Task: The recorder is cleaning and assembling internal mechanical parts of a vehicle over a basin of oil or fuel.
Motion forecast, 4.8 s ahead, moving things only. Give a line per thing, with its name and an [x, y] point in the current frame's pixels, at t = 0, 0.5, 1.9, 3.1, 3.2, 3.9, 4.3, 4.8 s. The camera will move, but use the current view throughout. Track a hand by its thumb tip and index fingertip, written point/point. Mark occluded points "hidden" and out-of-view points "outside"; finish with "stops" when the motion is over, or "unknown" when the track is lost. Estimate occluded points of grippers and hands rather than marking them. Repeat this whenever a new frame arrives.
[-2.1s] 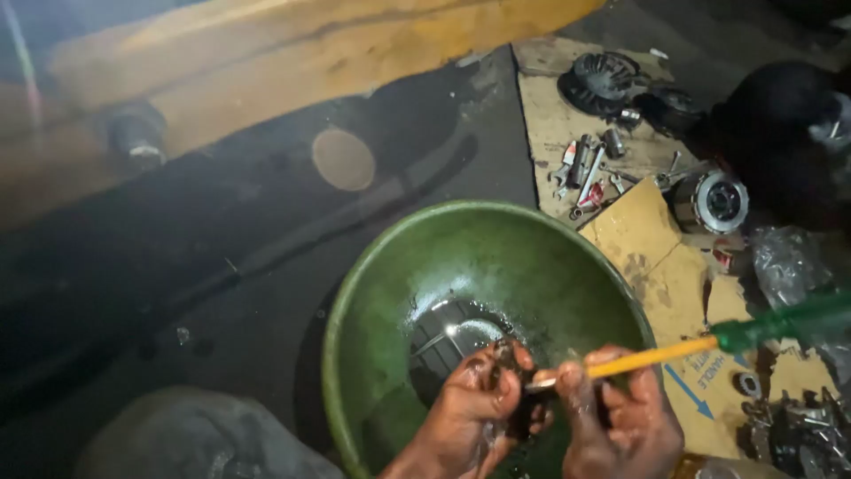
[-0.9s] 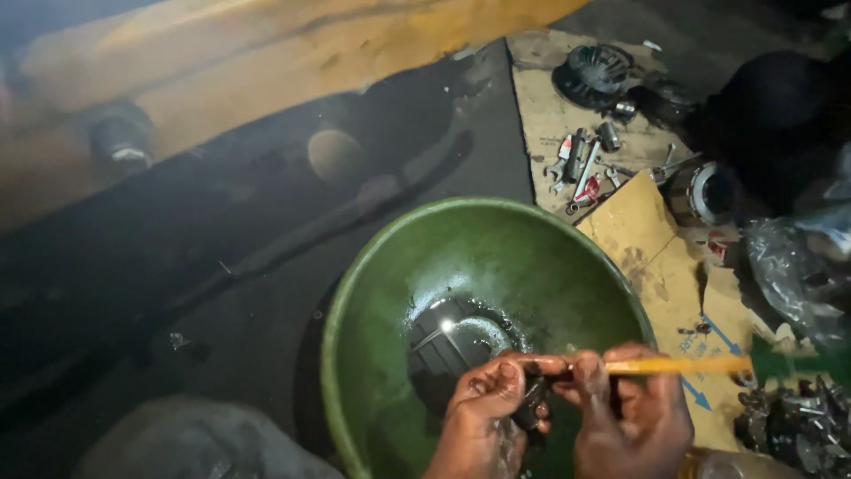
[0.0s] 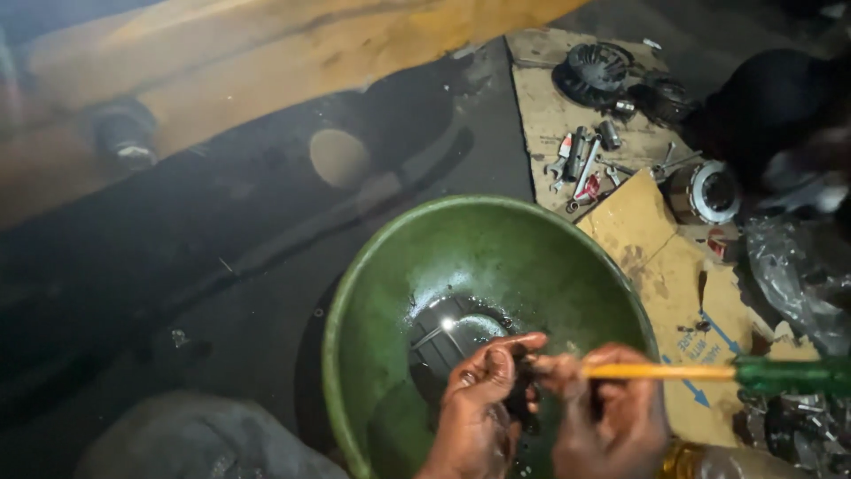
screwdriver with green handle and yellow shaft: [711, 373] [707, 372] [689, 387] [683, 367] [676, 373] [692, 361] [669, 383] [708, 349]
small oily metal engine part: [523, 387] [520, 385] [500, 379] [509, 385] [504, 382] [514, 386] [506, 377] [516, 386]
left hand: [504, 349]/[536, 342] [496, 348]/[535, 343] [472, 336]/[514, 349] [480, 340]/[505, 356] [475, 337]/[499, 356] [482, 343]/[509, 357] [483, 345]/[512, 353] [530, 412]/[530, 372]
right hand: [571, 361]/[591, 357] [573, 367]/[595, 357] [549, 375]/[572, 371] [555, 368]/[575, 358] [551, 378]/[569, 368] [560, 371]/[579, 361] [537, 387]/[563, 375] [593, 369]/[609, 357]

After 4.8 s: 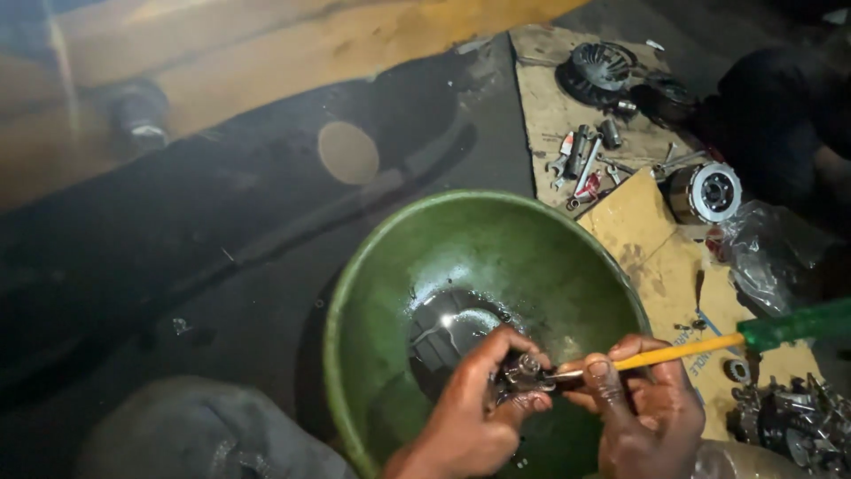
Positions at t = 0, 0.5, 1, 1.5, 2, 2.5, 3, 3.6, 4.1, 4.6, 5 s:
screwdriver with green handle and yellow shaft: [715, 343] [697, 330] [662, 328] [676, 337] [677, 341] [678, 342] [663, 346] [673, 359] [676, 322] [525, 328] [494, 371]
small oily metal engine part: [523, 377] [527, 381] [520, 380] [522, 375] [521, 378] [526, 375] [531, 376] [531, 375] [474, 330] [415, 322] [427, 325]
left hand: [537, 403]/[537, 363] [528, 409]/[534, 369] [525, 402]/[528, 364] [526, 395]/[529, 355] [536, 395]/[531, 363] [539, 397]/[543, 356] [537, 406]/[553, 350] [538, 406]/[544, 349] [486, 338]/[479, 300] [400, 290]/[415, 296] [413, 287]/[422, 302]
right hand: [599, 361]/[615, 350] [589, 359]/[605, 347] [567, 367]/[579, 353] [582, 360]/[599, 348] [577, 362]/[595, 350] [586, 361]/[598, 350] [567, 372]/[582, 361] [565, 372]/[584, 365] [572, 336]/[583, 328] [498, 389]/[525, 387] [462, 351]/[455, 338]

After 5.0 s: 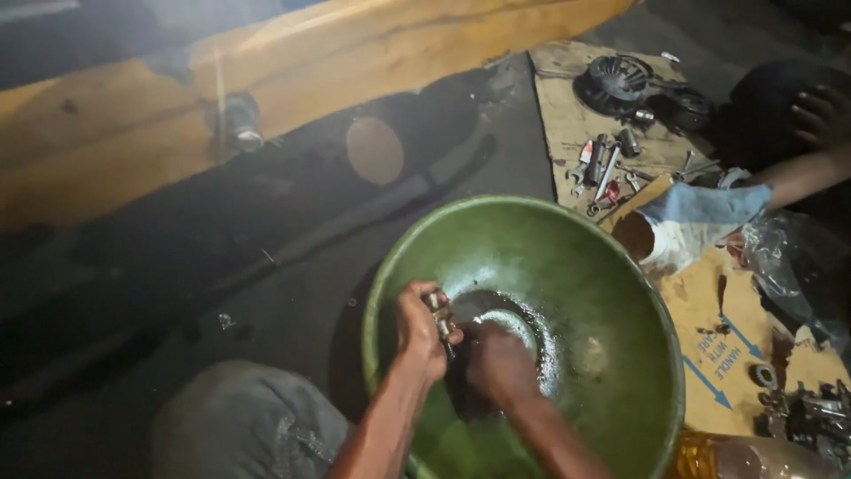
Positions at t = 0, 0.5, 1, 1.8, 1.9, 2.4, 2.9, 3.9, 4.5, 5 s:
screwdriver with green handle and yellow shaft: [512, 353] [468, 411] [462, 419] [462, 419] [462, 419] [462, 419] [462, 419] hidden hidden hidden
small oily metal engine part: [441, 319] [448, 313] [448, 316] [436, 311] [437, 311] [488, 334] [491, 338] [493, 347] [494, 353] [486, 352]
left hand: [429, 284]/[437, 298] [436, 279]/[459, 290] [433, 280]/[451, 290] [417, 274]/[438, 291] [419, 278]/[439, 295] [474, 311]/[502, 306] [485, 312]/[507, 304] [494, 323]/[513, 321] [497, 330]/[513, 331] [465, 284]/[498, 319]
right hand: [474, 346]/[467, 333] [479, 396]/[476, 385] [484, 369]/[474, 369] [480, 402]/[460, 393] [480, 378]/[479, 369] [501, 329]/[503, 327] [515, 343]/[508, 321] [525, 359]/[507, 344] [517, 362]/[500, 352] [499, 369]/[497, 357]

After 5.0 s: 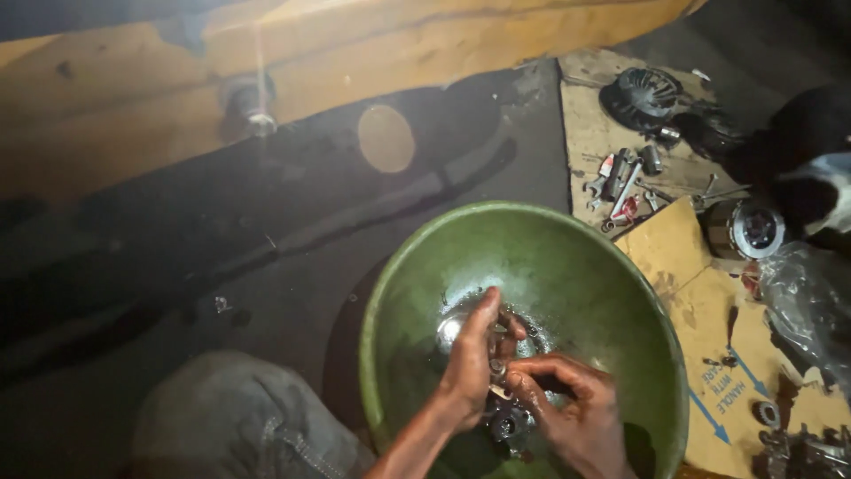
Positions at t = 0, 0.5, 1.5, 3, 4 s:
small oily metal engine part: [500, 366] [500, 367] [484, 364] [492, 370] [476, 367]
left hand: [485, 293]/[516, 332] [484, 291]/[516, 332] [463, 305]/[487, 353] [491, 343]/[500, 351] [469, 321]/[468, 341]
right hand: [512, 385]/[511, 373] [511, 390]/[509, 378] [489, 392]/[496, 369] [503, 371]/[500, 357] [491, 386]/[489, 375]

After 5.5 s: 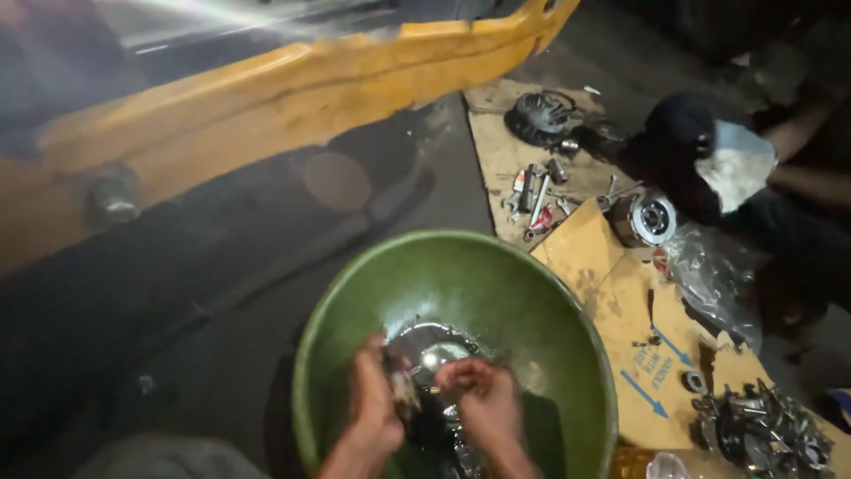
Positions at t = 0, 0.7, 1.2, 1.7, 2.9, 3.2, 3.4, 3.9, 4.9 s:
small oily metal engine part: [402, 383] [409, 365] [437, 394] hidden [463, 419] [472, 418] [479, 413] [458, 402] [475, 419]
left hand: [378, 337]/[391, 353] [422, 350]/[415, 347] [434, 351]/[455, 385] [465, 365]/[480, 367] [458, 352]/[462, 402] [449, 348]/[466, 387] [460, 358]/[463, 386] [470, 425]/[459, 394] [455, 438]/[462, 372]
right hand: [448, 379]/[438, 382] [441, 421]/[439, 390] [454, 411]/[443, 395] [473, 411]/[475, 374] [472, 439]/[467, 423] [473, 421]/[470, 411] [496, 415]/[482, 398] [509, 419]/[500, 385] [497, 403]/[490, 409]

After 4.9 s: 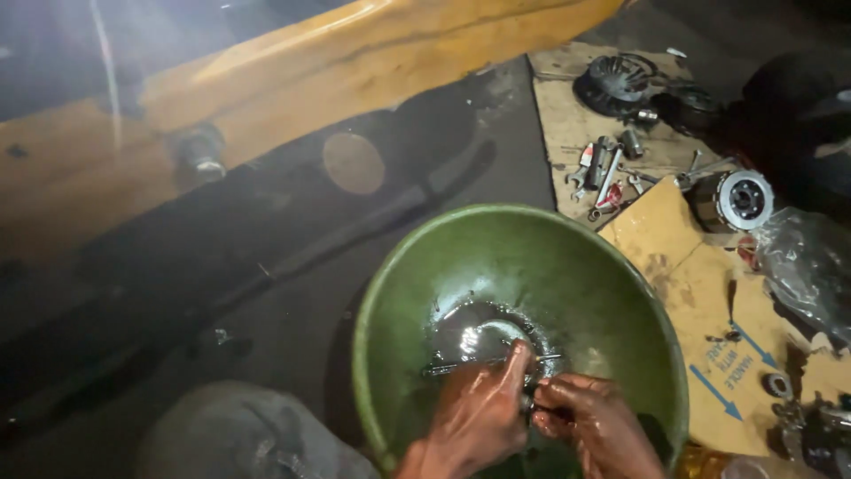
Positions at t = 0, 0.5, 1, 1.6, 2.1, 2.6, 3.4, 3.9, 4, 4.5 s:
small oily metal engine part: [529, 399] [522, 399] [520, 406] [515, 393] [517, 395] [523, 409] [525, 414] [528, 427] [530, 426] [535, 411]
left hand: [508, 416]/[519, 350] [536, 416]/[531, 368] [540, 419]/[522, 381] [545, 412]/[521, 386] [549, 415]/[519, 411] [552, 428]/[527, 417] [527, 436]/[530, 421] [512, 460]/[538, 404] [519, 455]/[540, 394] [522, 434]/[538, 374]
right hand: [553, 385]/[545, 390] [549, 407]/[541, 389] [533, 406]/[534, 395] [530, 401]/[529, 385] [563, 406]/[529, 385] [535, 411]/[530, 399] [560, 424]/[528, 412] [558, 438]/[535, 438] [546, 426]/[543, 427] [544, 411]/[544, 418]

